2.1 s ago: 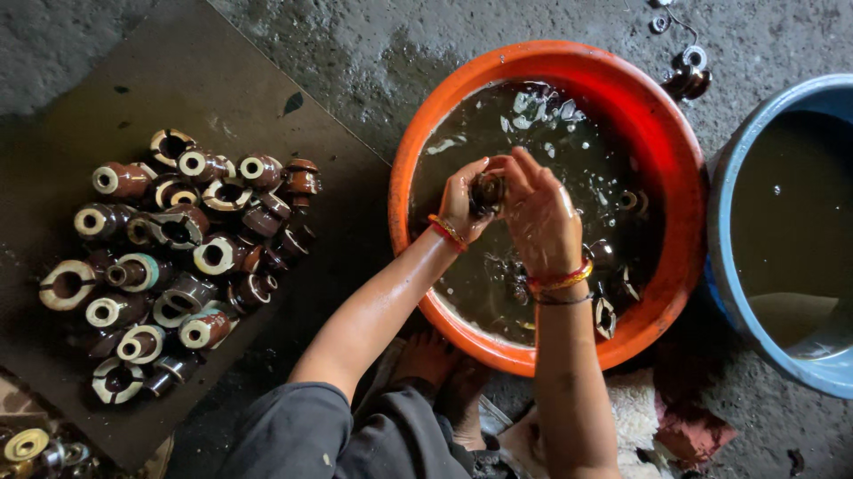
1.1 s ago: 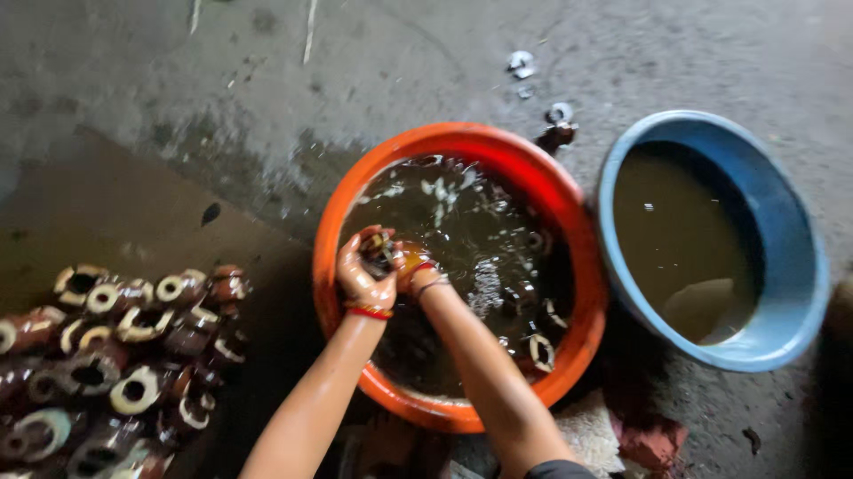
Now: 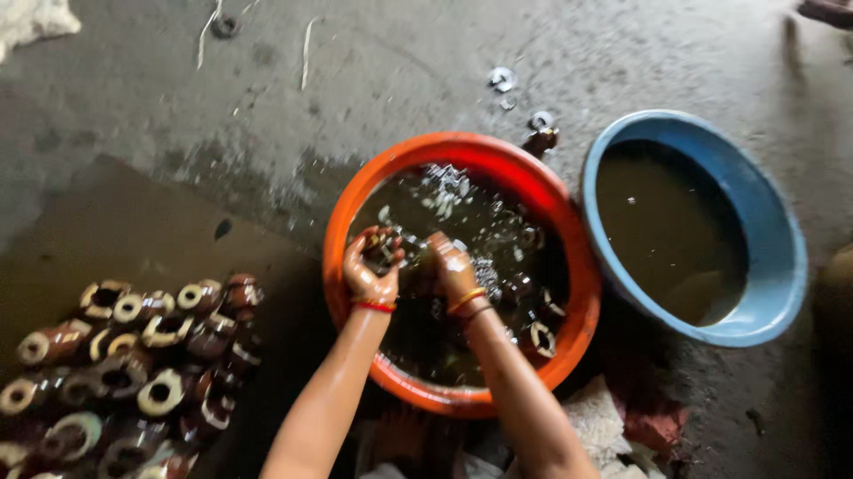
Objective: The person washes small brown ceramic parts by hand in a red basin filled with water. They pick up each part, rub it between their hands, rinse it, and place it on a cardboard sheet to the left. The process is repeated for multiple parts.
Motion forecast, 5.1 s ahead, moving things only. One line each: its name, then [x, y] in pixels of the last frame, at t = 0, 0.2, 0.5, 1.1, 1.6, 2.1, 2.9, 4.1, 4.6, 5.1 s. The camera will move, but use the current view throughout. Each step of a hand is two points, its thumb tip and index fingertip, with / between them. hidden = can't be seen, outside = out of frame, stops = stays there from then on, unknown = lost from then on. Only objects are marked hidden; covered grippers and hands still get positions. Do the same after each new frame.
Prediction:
handful of small brown ceramic parts: [381, 250] [406, 255] [411, 263] [404, 255] [401, 253] [375, 254] [370, 251] [401, 260] [412, 268] [405, 270]
left hand: [360, 233]/[374, 225] [384, 235]/[400, 230] [397, 233]/[416, 232] [379, 236]/[399, 229] [379, 235]/[397, 225] [362, 236]/[370, 226] [357, 233]/[363, 224] [394, 237]/[402, 231] [406, 253]/[405, 230] [401, 258]/[397, 241]
right hand: [436, 241]/[429, 257] [480, 229]/[454, 248] [464, 235]/[438, 235] [451, 239]/[444, 227] [401, 278]/[406, 264] [411, 305]/[410, 294] [404, 301]/[402, 295] [429, 263]/[432, 264] [461, 253]/[448, 248] [425, 262]/[432, 255]

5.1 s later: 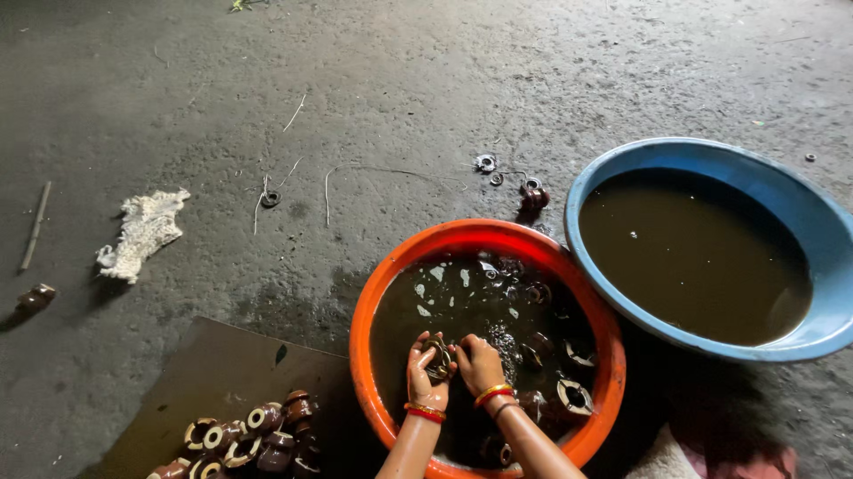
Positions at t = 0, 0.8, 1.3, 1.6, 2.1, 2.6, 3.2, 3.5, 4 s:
handful of small brown ceramic parts: [439, 359] [437, 350] [437, 363] [440, 365] [446, 357] [464, 323] [439, 336] [427, 342] [408, 352]
left hand: [431, 348]/[425, 333] [428, 335]/[440, 328] [418, 341]/[428, 343] [425, 345]/[432, 347] [430, 332]/[439, 322] [461, 324]/[464, 309] [430, 328]/[451, 316] [410, 340]/[434, 318] [389, 338]/[399, 332]
right hand: [457, 347]/[462, 338] [427, 338]/[425, 335] [457, 319]/[463, 322] [461, 312]/[463, 317] [424, 332]/[420, 332] [470, 313]/[470, 300] [434, 320]/[436, 305] [410, 344]/[414, 324] [467, 306]/[457, 304]

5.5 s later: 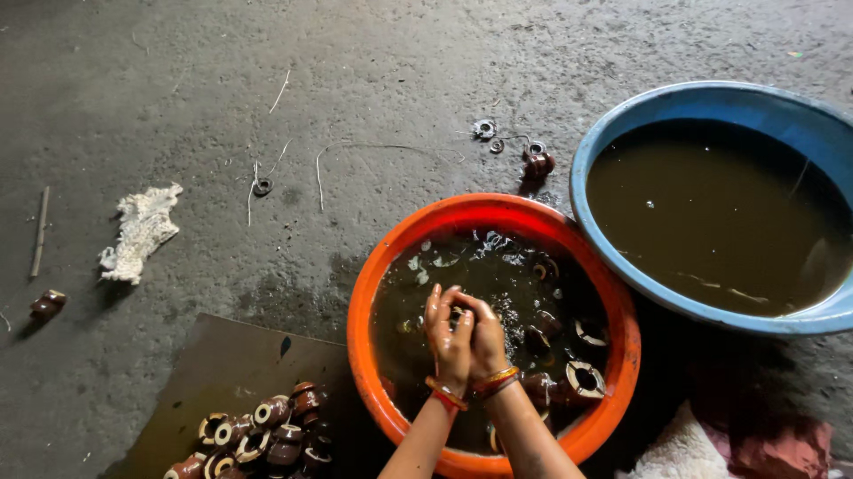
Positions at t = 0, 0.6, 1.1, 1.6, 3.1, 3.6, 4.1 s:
handful of small brown ceramic parts: [457, 317] hidden hidden [422, 338] hidden hidden hidden
left hand: [467, 314]/[453, 290] [436, 305]/[453, 289] [412, 316]/[437, 283] [404, 317]/[416, 311] unknown
right hand: [468, 299]/[455, 294] [444, 304]/[449, 281] [414, 323]/[431, 287] [525, 318]/[530, 305] [530, 304]/[531, 299] [534, 311]/[534, 306] [532, 318]/[535, 308]

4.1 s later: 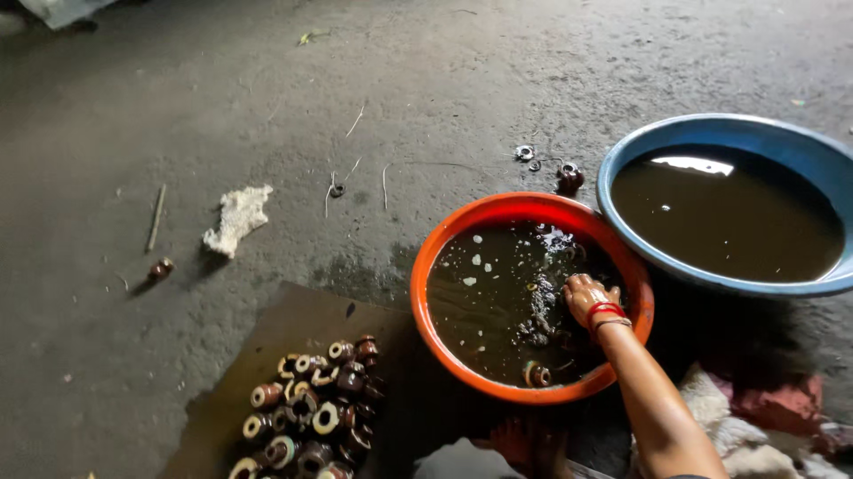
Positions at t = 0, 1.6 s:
left hand: [184, 469]/[192, 465] outside
right hand: [566, 287]/[568, 283] [549, 317]/[537, 291]

